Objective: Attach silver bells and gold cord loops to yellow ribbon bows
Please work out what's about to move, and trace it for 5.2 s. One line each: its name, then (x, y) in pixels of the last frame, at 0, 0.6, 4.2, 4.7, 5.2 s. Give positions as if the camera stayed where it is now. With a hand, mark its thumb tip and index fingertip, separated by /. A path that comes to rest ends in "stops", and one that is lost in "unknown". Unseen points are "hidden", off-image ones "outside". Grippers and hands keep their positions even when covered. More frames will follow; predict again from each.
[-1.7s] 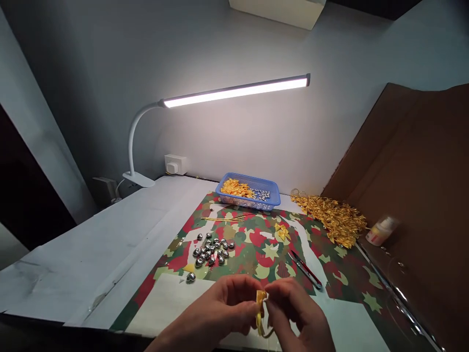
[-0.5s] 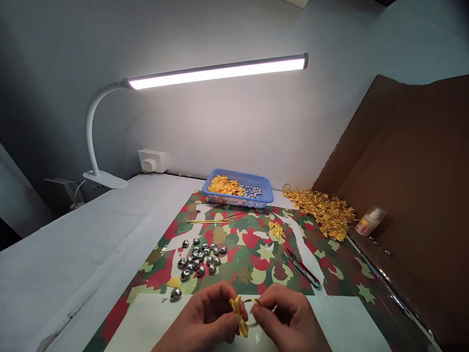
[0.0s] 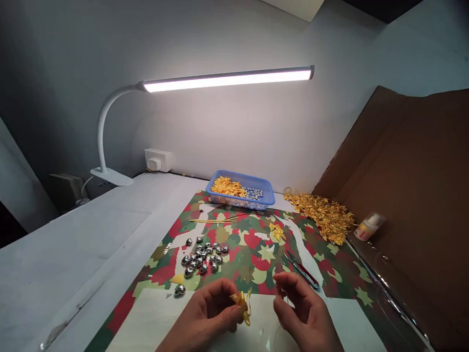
thin threading string: hidden hidden hidden (306, 268) (271, 298)
left hand: (250, 303)/(239, 309) (240, 294)/(232, 289) unknown
right hand: (277, 293)/(273, 282) (258, 291)/(248, 292) (318, 197)/(320, 195) (329, 232)/(321, 237) (300, 253)/(291, 250)

